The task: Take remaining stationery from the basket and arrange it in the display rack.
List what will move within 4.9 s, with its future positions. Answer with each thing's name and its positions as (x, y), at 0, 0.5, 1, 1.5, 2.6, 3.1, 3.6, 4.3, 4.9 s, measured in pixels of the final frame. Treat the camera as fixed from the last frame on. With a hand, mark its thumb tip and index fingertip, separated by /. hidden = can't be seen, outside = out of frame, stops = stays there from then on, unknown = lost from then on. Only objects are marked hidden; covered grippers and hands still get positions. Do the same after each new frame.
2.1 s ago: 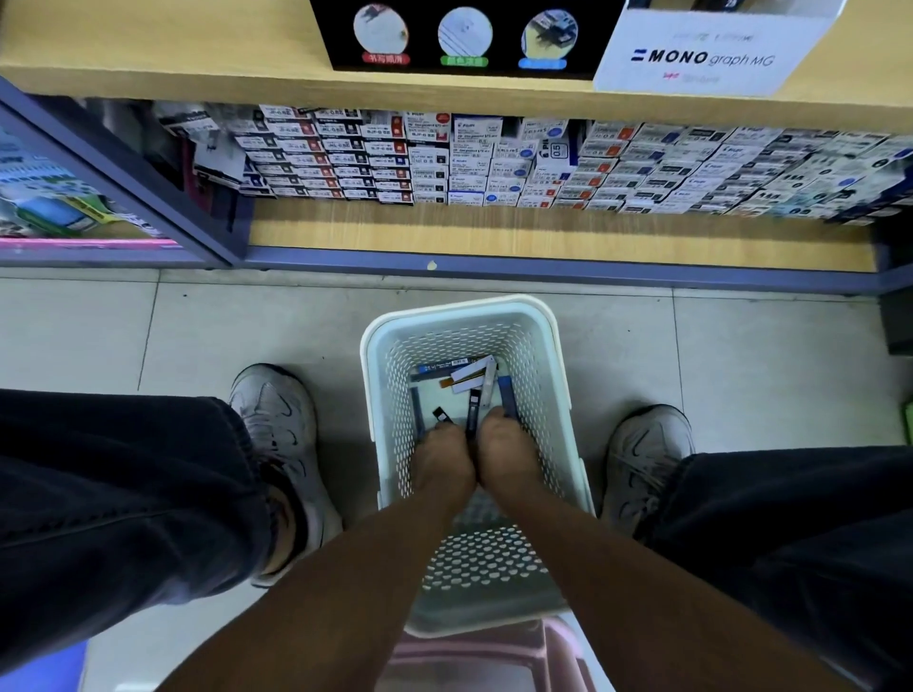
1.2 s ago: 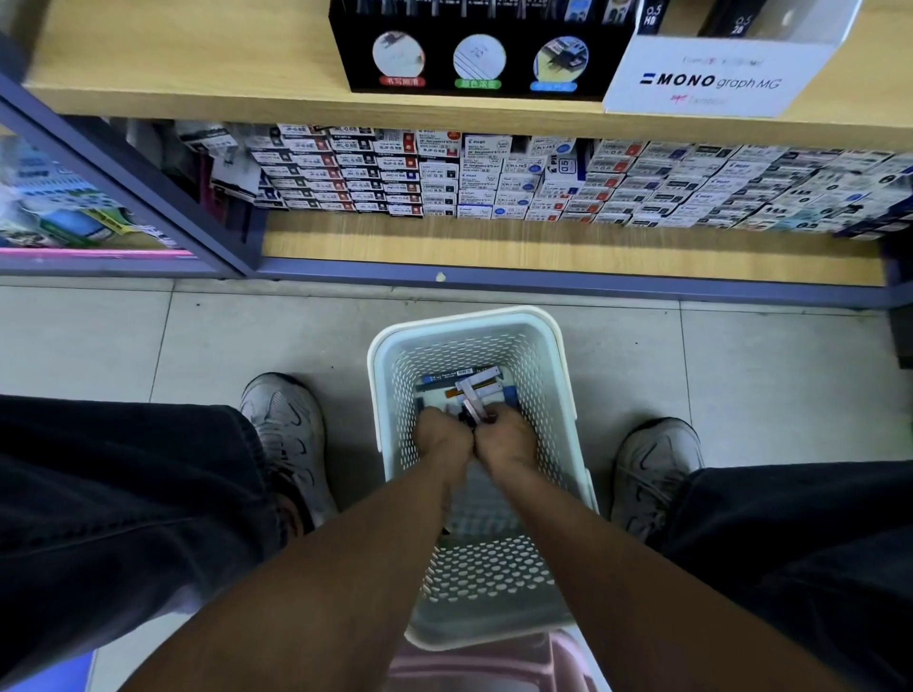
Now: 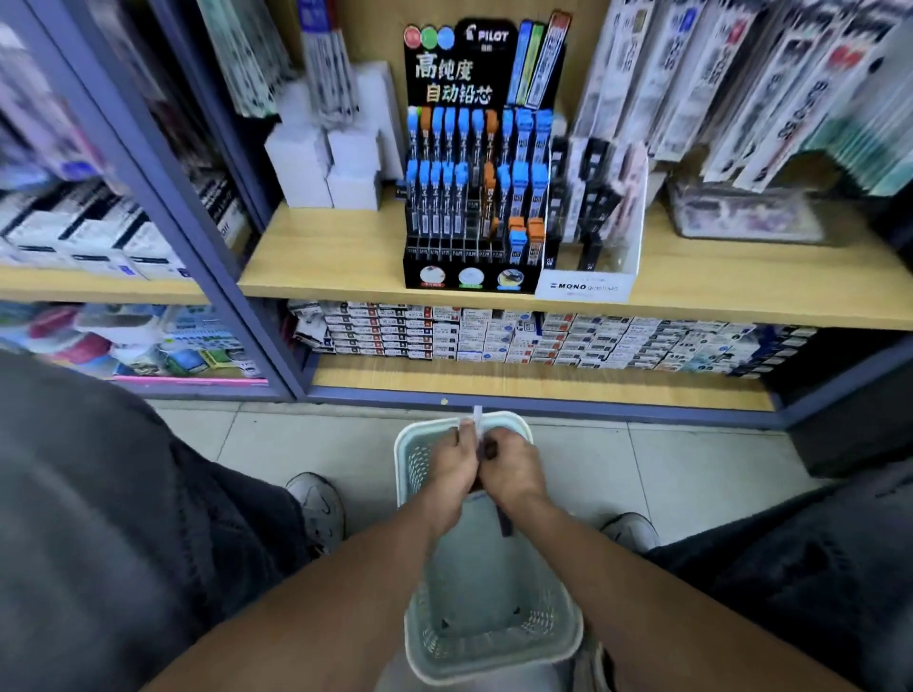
bunch of black and pastel lead cases: (478, 435) (494, 247) (527, 108) (561, 92) (573, 132) (564, 135) (570, 147) (551, 126) (540, 106)
pale pink lead case: hidden hidden (581, 117) (650, 121) (635, 169) hidden hidden hidden hidden
left hand: (469, 413)/(486, 438) (516, 244)/(514, 266) (547, 102)/(554, 122) (582, 80)/(577, 102) (599, 111)/(592, 130) (591, 120)/(583, 139) (607, 147)/(602, 154) (582, 146)/(577, 138) (565, 107)/(561, 111)
right hand: (481, 444)/(476, 455) (510, 281)/(503, 296) (566, 115)/(590, 119) (653, 129)/(650, 112) (646, 168)/(627, 167) (616, 183)/(599, 180) (606, 134)/(607, 129) (613, 164)/(597, 147) (621, 141)/(618, 129)

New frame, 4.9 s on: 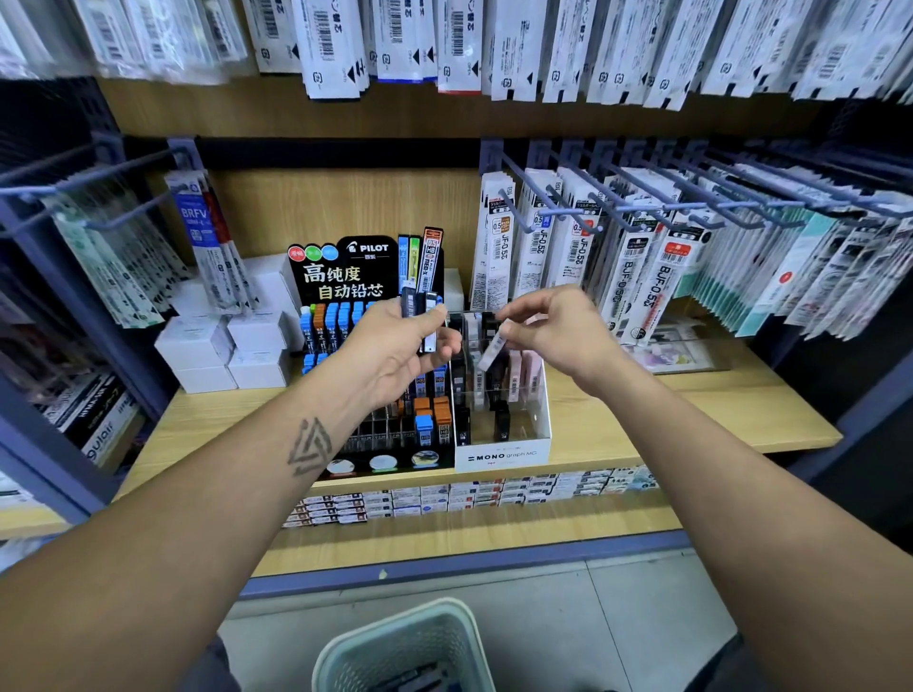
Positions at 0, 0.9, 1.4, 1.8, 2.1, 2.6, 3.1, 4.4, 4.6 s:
bunch of black and pastel lead cases: (421, 314) (421, 321) (441, 331) (460, 340) (456, 342) (436, 323) (431, 325) (462, 348) (461, 346)
whitish grey lead case: (492, 351) (479, 377) (482, 383) hidden hidden hidden hidden hidden hidden
black lead case: hidden hidden hidden hidden (495, 352) (507, 364) (481, 402) hidden hidden
left hand: (443, 313)/(441, 316) (449, 326)/(447, 325) (461, 344)/(464, 340) (484, 365)/(497, 355) (481, 364)/(487, 360) (459, 341)/(463, 343) (454, 337)/(441, 337) (486, 365)/(501, 371) (481, 366)/(489, 372)
right hand: (504, 330)/(500, 320) (477, 367)/(481, 364) (512, 361)/(478, 367) (480, 337)/(478, 334) (510, 339)/(508, 327) (516, 345)/(518, 334) (488, 391)/(486, 380) (491, 345)/(491, 342) (504, 340)/(506, 335)

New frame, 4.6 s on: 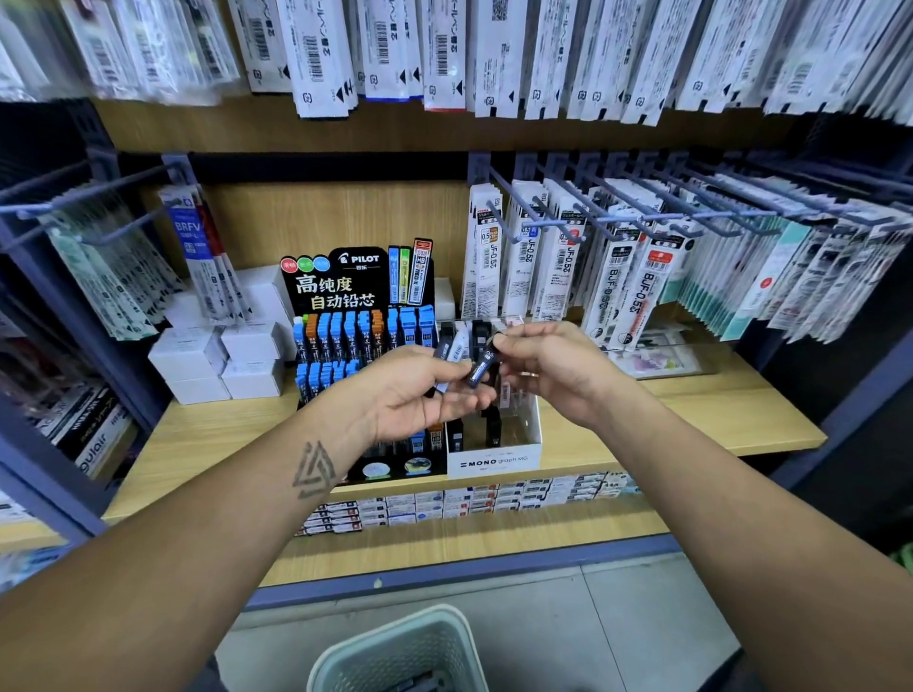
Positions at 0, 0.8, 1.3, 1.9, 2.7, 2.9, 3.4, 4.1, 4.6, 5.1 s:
bunch of black and pastel lead cases: (451, 354) (429, 332) (424, 326) (430, 329) (426, 333) (431, 336) (447, 346) (451, 359) (441, 354) (430, 329)
black lead case: (482, 367) (526, 364) (504, 355) (509, 386) (512, 410) (507, 411) (505, 425) stops
pale blue lead case: hidden hidden hidden hidden hidden hidden hidden (457, 367) (474, 367) (522, 329)
left hand: (471, 374)/(479, 379) (449, 353)/(462, 361) (444, 344)/(454, 352) (449, 351)/(461, 358) (444, 353)/(453, 362) (448, 356)/(457, 365) (460, 368)/(464, 380) (467, 378)/(474, 384) (467, 376)/(479, 381) (448, 344)/(453, 341)
right hand: (493, 348)/(496, 343) (516, 341)/(509, 327) (491, 335)/(487, 323) (501, 372)/(503, 360) (519, 393)/(509, 389) (513, 395)/(501, 392) (514, 415)/(506, 415) (496, 372)/(484, 366) (492, 355)/(485, 351) (540, 312)/(538, 302)

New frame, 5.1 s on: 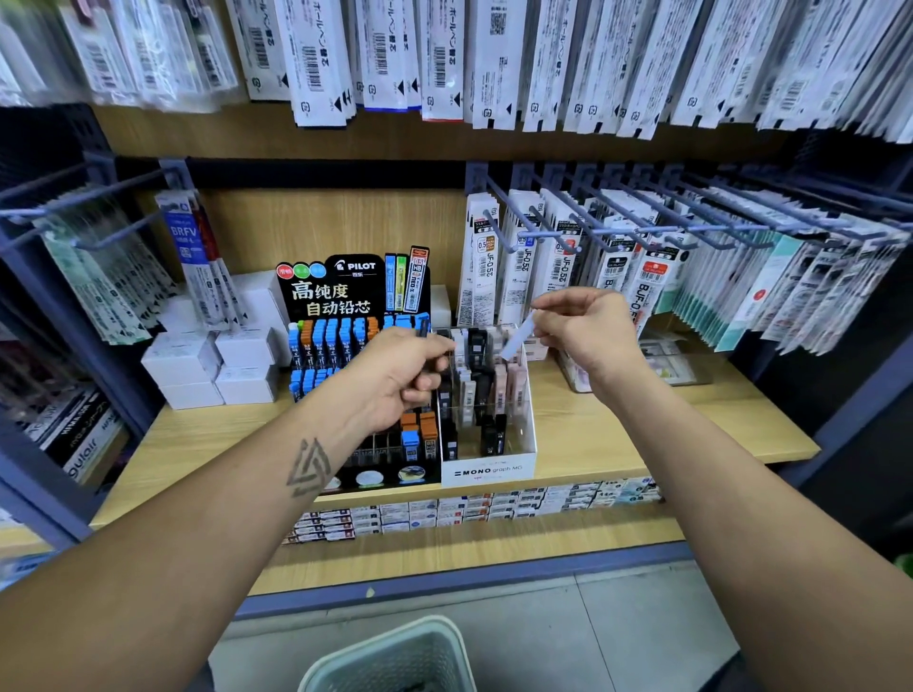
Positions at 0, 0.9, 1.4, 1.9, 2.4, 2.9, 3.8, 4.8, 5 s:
bunch of black and pastel lead cases: (425, 337) (424, 361) (427, 367) hidden hidden hidden hidden hidden hidden
pale blue lead case: (518, 338) (465, 429) stops
black lead case: hidden hidden hidden (448, 377) (454, 379) (495, 404) (507, 423) (507, 432) (504, 433)
left hand: (443, 352)/(449, 349) (438, 351)/(442, 356) (444, 354)/(448, 360) (449, 382)/(459, 374) (442, 371)/(443, 374) (452, 364)/(448, 359) (446, 394)/(460, 392) (461, 426)/(485, 419) (459, 427)/(483, 417)
right hand: (536, 320)/(534, 311) (471, 415)/(461, 416) (475, 414)/(463, 417) (467, 358)/(460, 353) (465, 388)/(470, 378) (500, 391)/(488, 377) (515, 403)/(506, 400) (514, 416)/(503, 414) (512, 418)/(498, 416)

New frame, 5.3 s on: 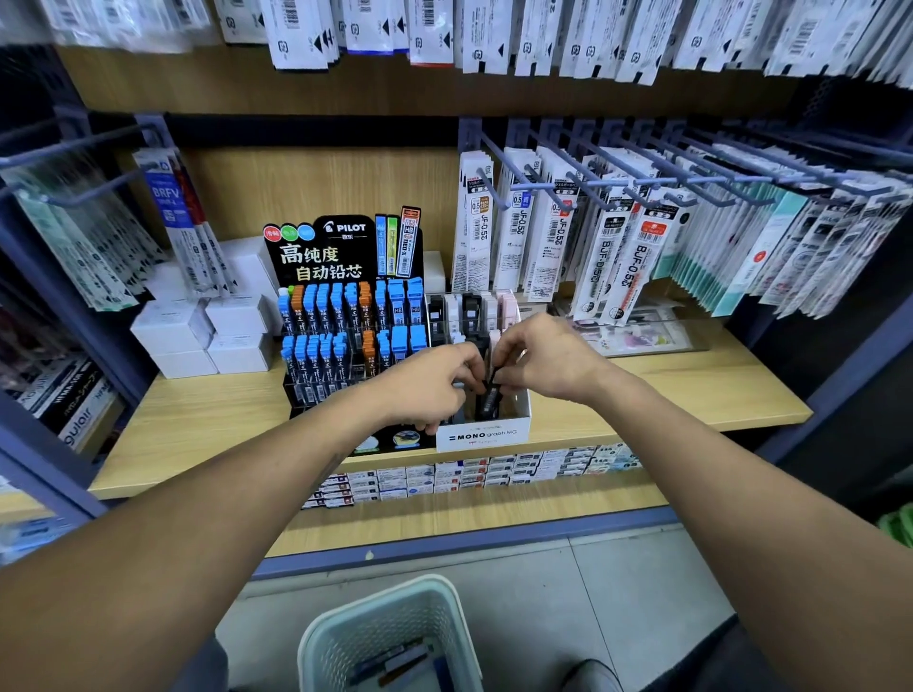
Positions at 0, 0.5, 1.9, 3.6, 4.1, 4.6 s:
black lead case: (491, 398) (508, 388) (497, 398) hidden hidden hidden
left hand: (452, 391)/(478, 380) (452, 392)/(479, 377) (438, 372)/(462, 364) unknown

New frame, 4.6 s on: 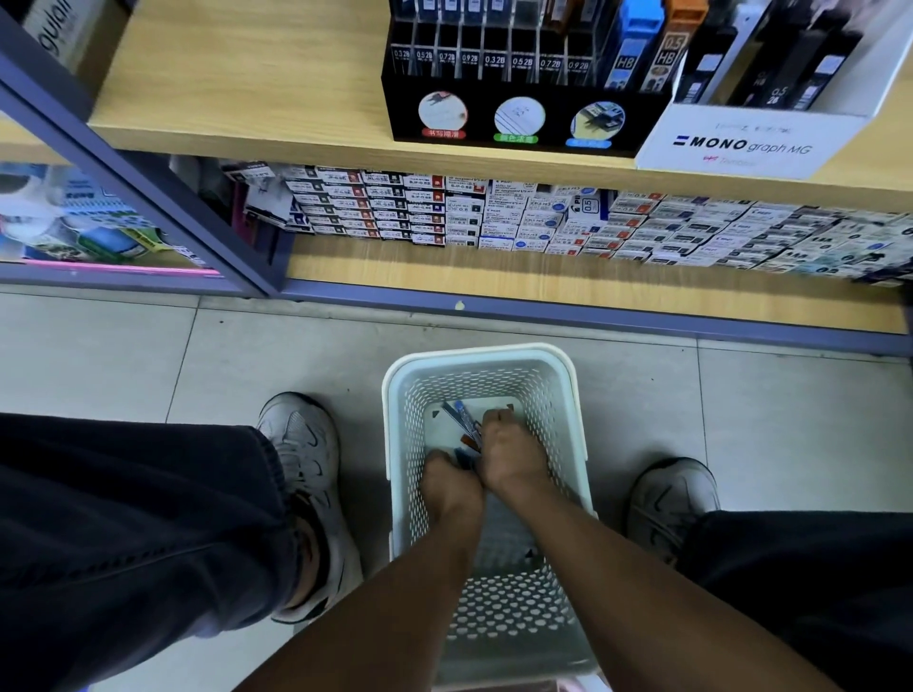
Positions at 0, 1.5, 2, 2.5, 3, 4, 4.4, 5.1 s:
bunch of Pilot lead cases: (464, 458) hidden hidden (449, 448) (461, 451) outside outside outside
right hand: (475, 447)/(489, 425) (445, 441)/(445, 438) (417, 460)/(418, 449) (474, 430)/(475, 433) (456, 427)/(461, 431) outside outside outside

